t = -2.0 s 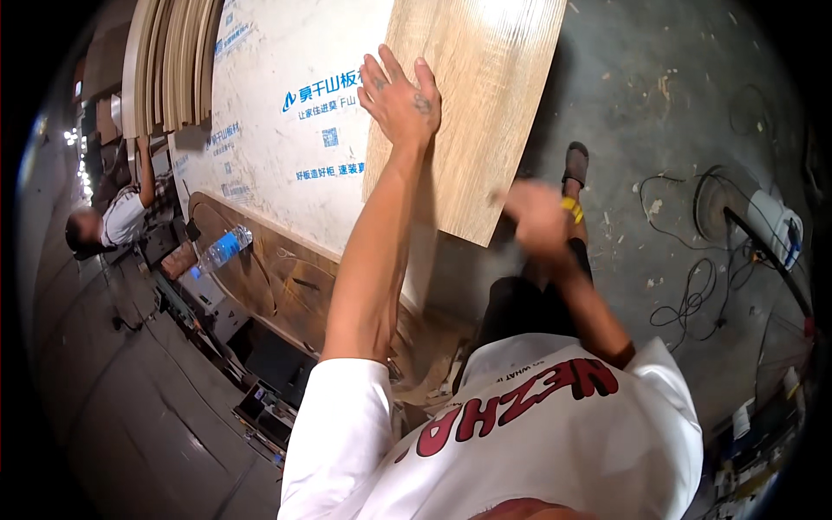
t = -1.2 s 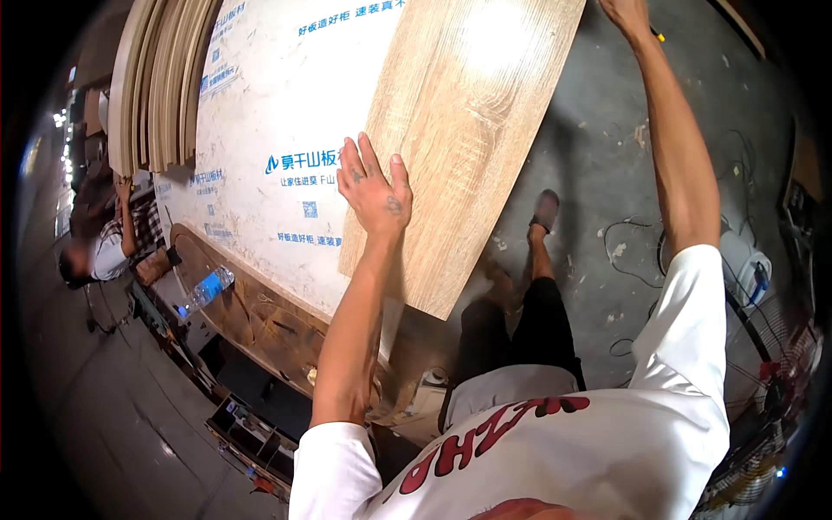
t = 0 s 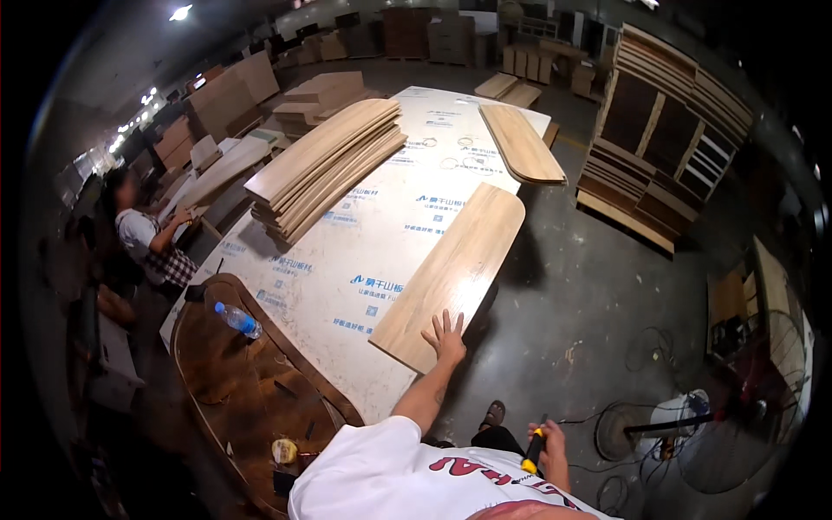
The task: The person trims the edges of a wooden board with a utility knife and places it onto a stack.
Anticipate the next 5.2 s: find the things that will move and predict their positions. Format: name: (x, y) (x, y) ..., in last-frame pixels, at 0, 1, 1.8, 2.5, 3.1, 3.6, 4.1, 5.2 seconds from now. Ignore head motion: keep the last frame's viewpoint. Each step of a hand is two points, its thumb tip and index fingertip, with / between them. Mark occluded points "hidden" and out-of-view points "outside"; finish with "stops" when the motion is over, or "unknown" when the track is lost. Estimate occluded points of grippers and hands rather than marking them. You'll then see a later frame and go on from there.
light wooden board with a rounded corner: (455, 270) (461, 275) (461, 275) (461, 275) (464, 274) (457, 278) (470, 286) (449, 292)
yellow and black utility knife: (534, 448) (548, 402) (532, 336) (555, 296) (535, 226) (560, 250) (560, 304) (571, 274)
left hand: (463, 345)/(462, 316) outside/(315, 506) (303, 278)/(299, 263) (344, 296)/(330, 305) (425, 398)/(433, 393) (368, 376)/(372, 375) (352, 327)/(359, 329) (378, 280)/(390, 303)
right hand: (544, 425)/(549, 418) (544, 383)/(541, 384) (524, 321)/(520, 324) (550, 277)/(540, 281) (521, 218)/(525, 223) (546, 240)/(548, 242) (556, 283)/(556, 287) (577, 256)/(576, 263)

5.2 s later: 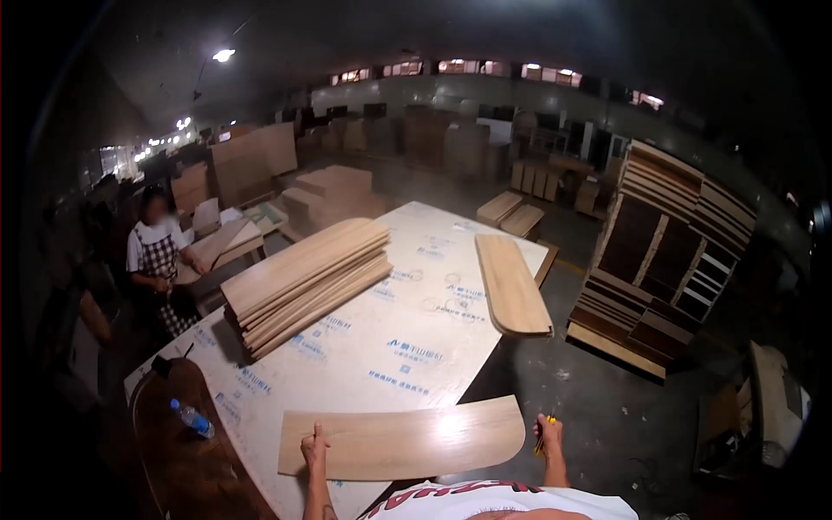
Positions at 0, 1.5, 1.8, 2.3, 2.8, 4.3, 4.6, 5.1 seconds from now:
light wooden board with a rounded corner: (406, 442) (429, 436) (431, 438) (432, 434) (429, 435) (417, 439) (407, 440) (422, 418)
yellow and black utility knife: (541, 437) (515, 410) (503, 387) (499, 388) (535, 412) (479, 496) (480, 470) (499, 437)
left hand: (333, 420)/(342, 443) (431, 406)/(417, 395) (430, 407)/(416, 395) (432, 405)/(417, 393) (431, 404)/(414, 393) (451, 410)/(440, 395) (399, 415)/(389, 397) (413, 416)/(403, 396)
right hand: (550, 418)/(548, 425) (510, 395)/(507, 391) (506, 391)/(502, 383) (505, 392)/(500, 386) (516, 410)/(509, 400) (470, 473)/(472, 459) (477, 472)/(483, 468) (499, 426)/(498, 422)

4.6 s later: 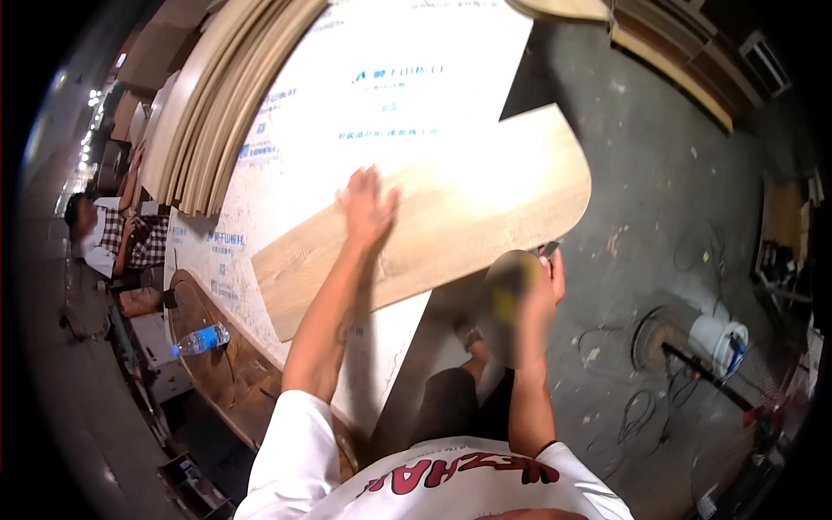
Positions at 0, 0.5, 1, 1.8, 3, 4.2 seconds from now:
light wooden board with a rounded corner: (422, 224) (430, 184) (470, 143) (436, 184) (423, 223) (417, 224)
yellow and black utility knife: (543, 253) (560, 189) (589, 60) (539, 234) (551, 270) (556, 218)
left hand: (394, 193)/(370, 171) (415, 186)/(389, 161) (439, 156)/(413, 132) (446, 143)/(416, 123) (460, 340)/(447, 306) (456, 335)/(446, 304)
right hand: (539, 259)/(546, 248) (555, 171)/(552, 162) (561, 68)/(545, 61) (504, 219)/(493, 198) (552, 256)/(544, 260) (548, 191)/(543, 188)

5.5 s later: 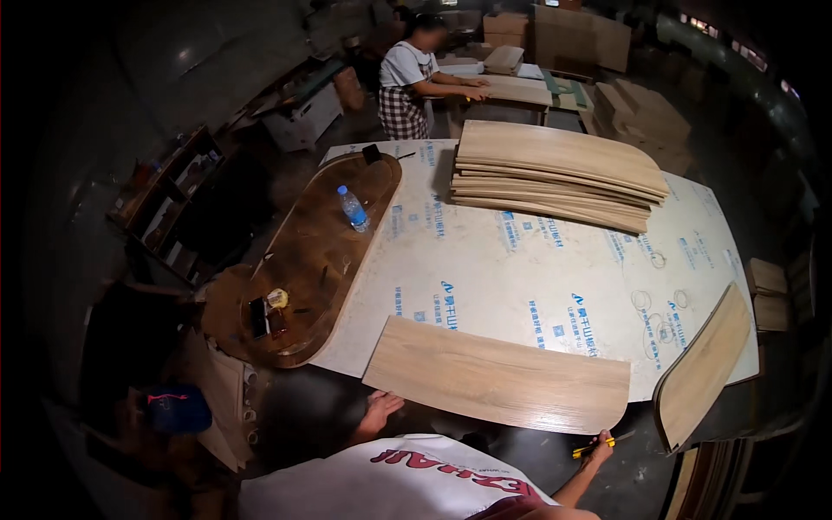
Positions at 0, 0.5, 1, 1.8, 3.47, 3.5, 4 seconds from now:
light wooden board with a rounded corner: (501, 382) (486, 368) (478, 373) (474, 371) (472, 375) stops
yellow and black utility knife: (591, 448) (541, 484) (508, 497) (499, 491) (521, 501) stops
left hand: (392, 391)/(392, 391) (412, 355)/(416, 356) (420, 367)/(426, 367) (418, 368)/(423, 366) (411, 364)/(417, 366) (411, 363)/(416, 365) (414, 369)/(417, 373)
right hand: (603, 430)/(604, 428) (559, 472)/(557, 474) (529, 488)/(521, 490) (524, 485)/(516, 485) (545, 495)/(537, 494) stops

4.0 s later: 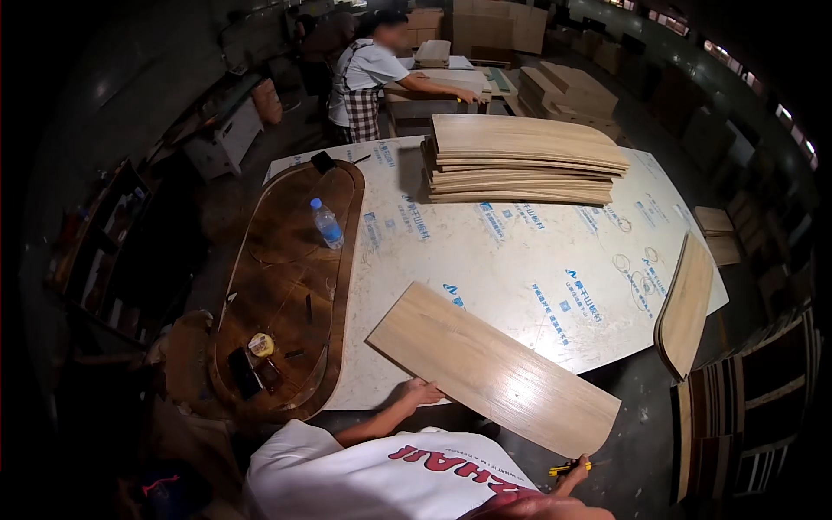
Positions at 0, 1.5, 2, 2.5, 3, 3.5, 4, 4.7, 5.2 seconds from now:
light wooden board with a rounded corner: (494, 372) (513, 362) (489, 349) (495, 354) (485, 357) (498, 345) (507, 356) (526, 368) (540, 376)
yellow and black utility knife: (568, 468) (559, 486) (520, 490) (550, 484) (558, 478) (575, 454) (579, 461) (603, 405) (609, 428)
left hand: (435, 382)/(436, 385) (462, 353)/(462, 361) (481, 378)/(483, 372) (450, 346)/(452, 350) (456, 370)/(455, 377) (523, 370)/(528, 361) (555, 364)/(550, 343) unknown
right hand: (586, 453)/(582, 454) (578, 471)/(573, 472) (529, 477)/(529, 474) (540, 473)/(558, 464) (557, 468)/(553, 467) (579, 439)/(578, 437) (597, 436)/(581, 442) (602, 410)/(604, 400) (599, 411)/(601, 399)

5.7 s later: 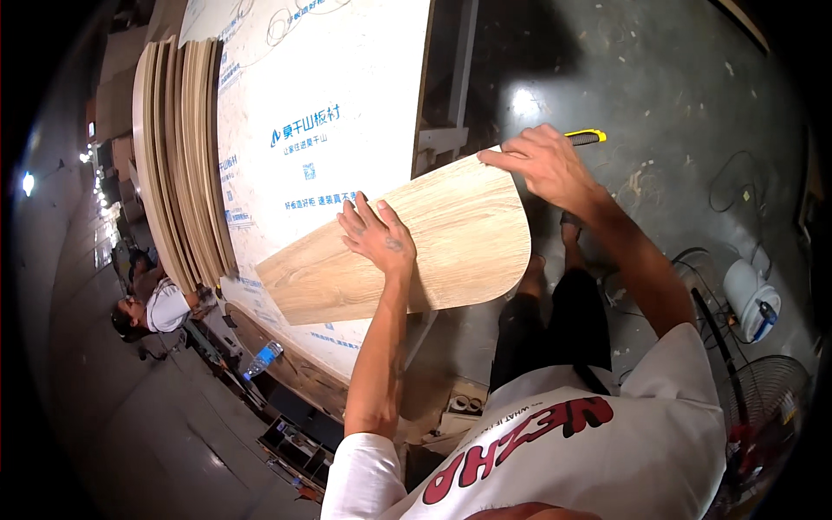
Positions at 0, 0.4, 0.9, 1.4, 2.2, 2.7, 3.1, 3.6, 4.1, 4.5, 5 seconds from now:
light wooden board with a rounded corner: (400, 244) (400, 249) (400, 247) (404, 245) (366, 247) (356, 258) (362, 259) (358, 254) (358, 259) stops
yellow and black utility knife: (578, 138) (586, 170) (575, 261) (537, 274) (624, 281) (679, 234) (656, 238) (648, 220) (647, 227) (645, 223) (648, 219)
left hand: (384, 204)/(359, 195) (383, 204)/(359, 196) (380, 204)/(355, 196) (419, 193)/(391, 169) (535, 255)/(547, 234) (515, 277)/(527, 256) (475, 281)/(475, 257) (460, 277)/(459, 250) (453, 276)/(452, 251) (455, 277)/(452, 251) (440, 278)/(432, 248)
right hand: (523, 162)/(491, 160) (530, 188)/(502, 187) (538, 268)/(514, 264) (541, 261)/(528, 247) (622, 280)/(621, 269) (656, 224)/(653, 224) (640, 230)/(640, 245) (633, 222)/(630, 223) (631, 223)/(629, 227) (631, 221)/(628, 227) (633, 216)/(628, 219)

